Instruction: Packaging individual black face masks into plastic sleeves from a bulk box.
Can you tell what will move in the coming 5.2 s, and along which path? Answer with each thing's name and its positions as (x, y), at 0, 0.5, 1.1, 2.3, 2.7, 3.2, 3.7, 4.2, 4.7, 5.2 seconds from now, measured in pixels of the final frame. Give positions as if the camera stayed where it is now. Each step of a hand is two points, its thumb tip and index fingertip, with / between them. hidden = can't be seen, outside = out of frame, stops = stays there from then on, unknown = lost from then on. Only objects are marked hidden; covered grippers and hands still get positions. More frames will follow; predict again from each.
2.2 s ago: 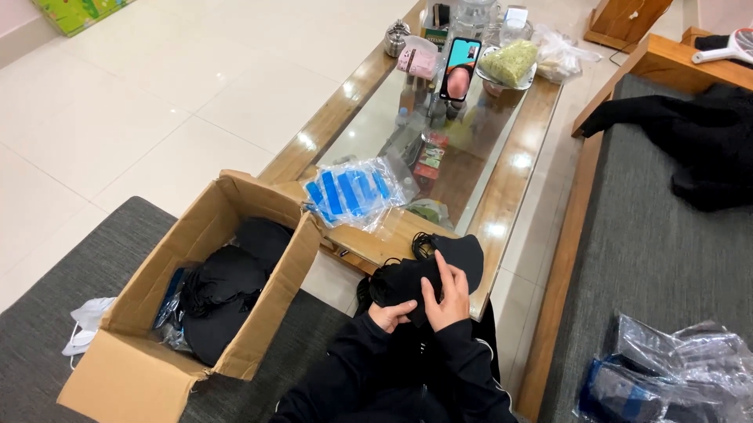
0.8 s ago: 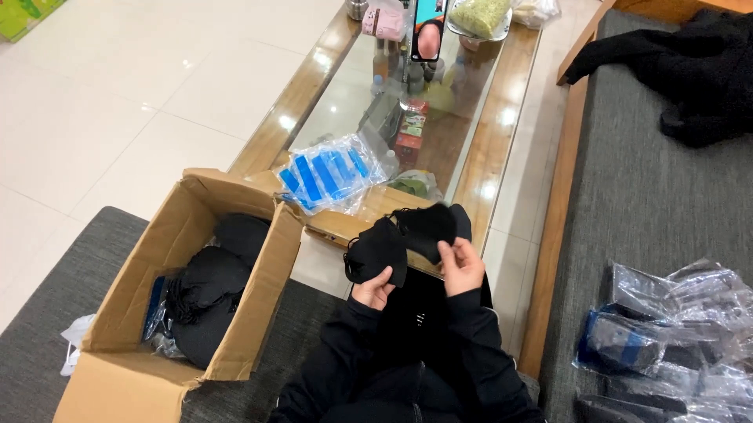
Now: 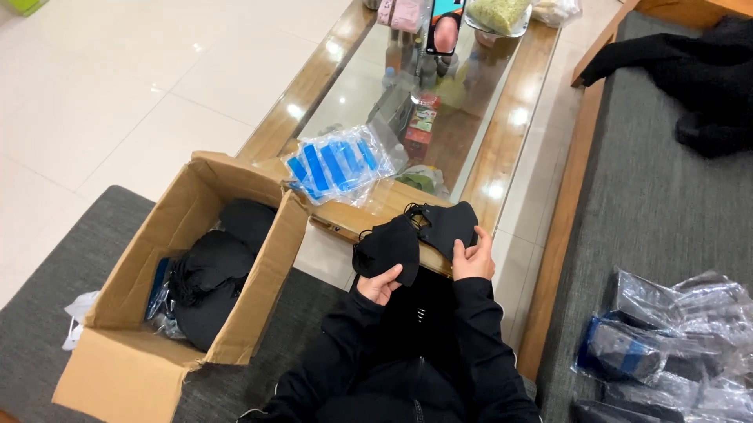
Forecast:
stack of black face masks: (387, 249) (389, 260) (380, 257) (387, 249) (388, 253) (393, 254) (390, 265) (380, 258) (380, 257) (383, 249)
black face mask: hidden hidden (400, 242) (450, 226) (449, 230) (449, 230) (455, 232) (455, 232) (455, 232) hidden
black face mask: hidden hidden hidden hidden hidden hidden hidden (402, 246) (419, 237) (449, 225)
left hand: (400, 268)/(388, 248) (416, 273)/(400, 255) (405, 265)/(389, 247) (401, 266)/(389, 247) (399, 264)/(387, 247) (407, 268)/(391, 249) (418, 276)/(402, 255) (406, 269)/(392, 250) (399, 268)/(388, 251) (395, 263)/(388, 253)
right hand: (459, 242)/(477, 229) (423, 244)/(430, 225) (407, 265)/(410, 259) (461, 243)/(477, 232) (458, 243)/(475, 232) (461, 245)/(477, 233) (425, 252)/(425, 236) (406, 271)/(409, 262) (434, 250)/(436, 247) (460, 242)/(469, 234)

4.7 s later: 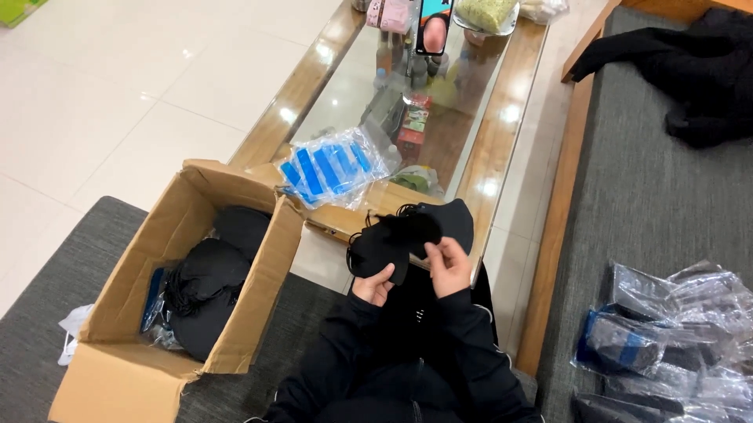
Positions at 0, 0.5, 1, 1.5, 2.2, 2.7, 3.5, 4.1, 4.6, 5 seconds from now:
stack of black face masks: (374, 254) (377, 246) (378, 245) (369, 245) (386, 252) (411, 263) (374, 273) (358, 266) (370, 244) (377, 236)
black face mask: (412, 233) (442, 220) (435, 215) (437, 214) (443, 217) (443, 217) (443, 217) hidden hidden hidden
black face mask: hidden hidden hidden hidden hidden hidden (403, 263) (436, 217) (435, 213) (426, 194)
left hand: (393, 264)/(383, 247) (389, 259)/(382, 249) (390, 262)/(379, 242) (385, 259)/(377, 245) (406, 259)/(380, 247) (429, 267)/(403, 247) (405, 289)/(387, 269) (379, 282)/(363, 271) (383, 260)/(375, 250) (395, 252)/(377, 238)
right hand: (427, 245)/(429, 242) (453, 237)/(462, 228) (447, 234)/(461, 219) (445, 232)/(470, 215) (443, 243)/(448, 226) (440, 244)/(449, 214) (420, 279)/(417, 273) (447, 234)/(453, 230) (448, 238)/(465, 223) (415, 220)/(419, 208)

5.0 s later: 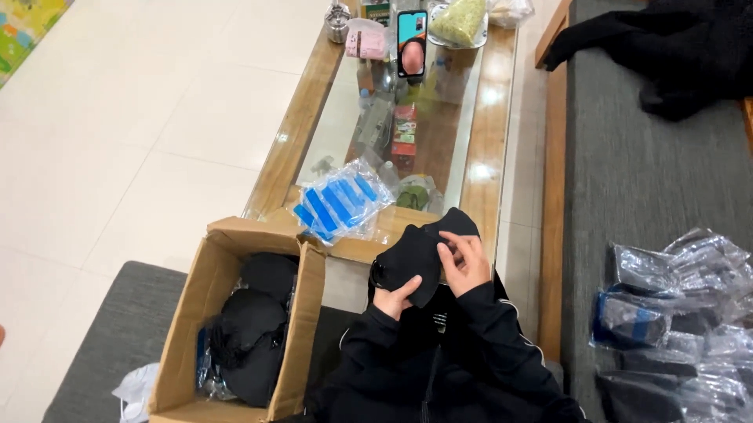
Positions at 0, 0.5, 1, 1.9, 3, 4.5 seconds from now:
stack of black face masks: (406, 263) (397, 269) (383, 275) (400, 257) (410, 255) (387, 270)
black face mask: hidden hidden (407, 255) (456, 227) stops
left hand: (425, 275)/(403, 262) (418, 272)/(405, 260) (408, 280)/(387, 270) (416, 266)/(399, 260) (425, 264)/(411, 257) (408, 274)/(392, 266)
right hand: (440, 245)/(441, 234) (425, 270)/(428, 263) (427, 265)/(427, 262) (465, 244)/(473, 226) (437, 260)/(444, 238) (440, 258)/(439, 251)

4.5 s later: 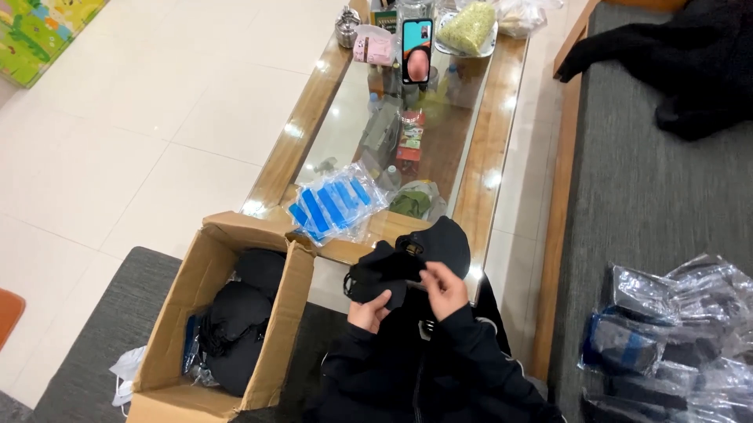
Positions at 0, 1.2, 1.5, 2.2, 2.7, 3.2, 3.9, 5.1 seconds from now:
stack of black face masks: (372, 280) (378, 281) (387, 285) (392, 296) (388, 292) (375, 281) (355, 275) (381, 268)
black face mask: (397, 263) (437, 244) (437, 244) (437, 244) (437, 244) (437, 244) hidden hidden
black face mask: hidden hidden hidden hidden hidden (390, 261) (433, 242) (439, 241)
left hand: (391, 286)/(378, 276) (387, 297)/(379, 283) (398, 300)/(391, 283) (406, 309)/(402, 298) (403, 306)/(400, 295) (394, 293)/(387, 276) (370, 293)/(364, 286) (398, 285)/(388, 278)
right hand: (423, 272)/(423, 265) (439, 261)/(443, 245) (406, 280)/(412, 255) (414, 276)/(409, 265) (408, 281)/(410, 265) (403, 289)/(402, 279) (447, 256)/(456, 249) (430, 261)/(432, 247)

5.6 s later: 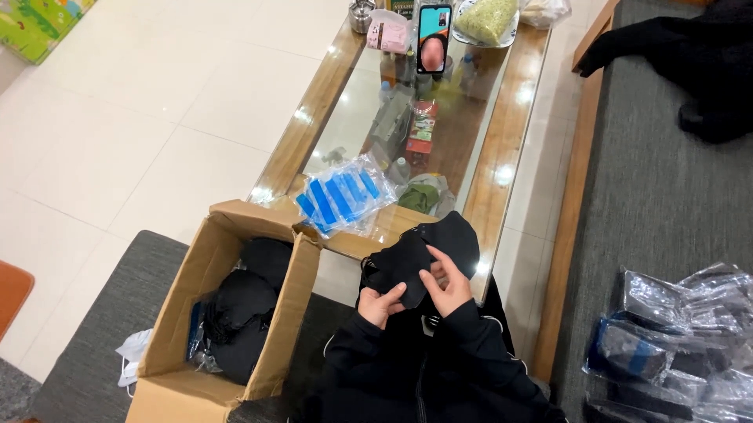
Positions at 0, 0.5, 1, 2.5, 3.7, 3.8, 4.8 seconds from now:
stack of black face masks: (395, 269) (391, 279) (386, 277) (382, 269) (391, 272) (391, 272) (380, 277)
black face mask: hidden hidden (401, 257) (442, 242) (452, 241) stops
left hand: (411, 284)/(404, 275) (410, 287)/(403, 280) (410, 288)/(399, 275) (397, 286)/(385, 277) (410, 283)/(400, 272) (411, 282)/(402, 272) (407, 283)/(395, 272)
right hand: (423, 272)/(430, 249) (422, 270)/(421, 260) (417, 276)/(417, 268) (460, 257)/(465, 239) (423, 269)/(423, 248) (423, 270)/(422, 247) (417, 276)/(411, 271)

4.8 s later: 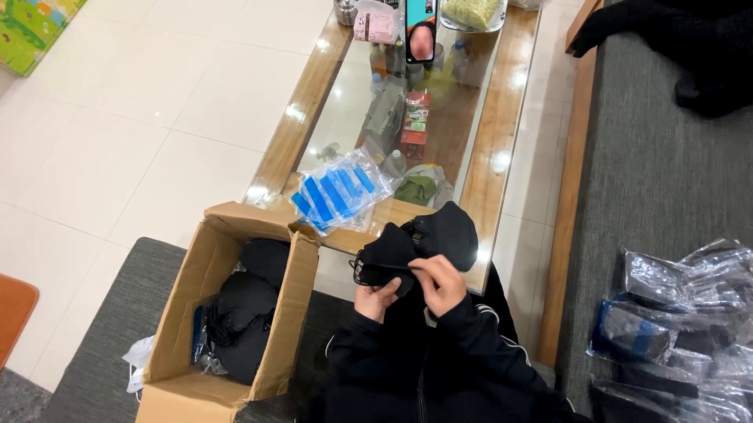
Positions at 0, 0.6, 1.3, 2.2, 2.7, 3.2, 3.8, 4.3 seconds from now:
stack of black face masks: (379, 270) (372, 260) (367, 261) (378, 263) (393, 270) (382, 274) (376, 292) (381, 293)
black face mask: (392, 249) (443, 232) (439, 232) (439, 232) (448, 235) (448, 235) hidden hidden
black face mask: hidden hidden hidden hidden hidden (397, 258) (418, 232) (444, 232)
left hand: (407, 275)/(394, 264) (388, 275)/(377, 270) (383, 280)/(372, 277) (395, 276)/(382, 268) (406, 287)/(405, 274) (400, 285)/(374, 300) (387, 304)/(383, 302) (392, 309)/(385, 301)
right hand: (416, 267)/(410, 262) (456, 243)/(468, 228) (457, 242)/(466, 225) (454, 242)/(460, 223) (417, 264)/(418, 247) (412, 278)/(406, 266) (437, 244)/(445, 235) (458, 241)/(468, 229)

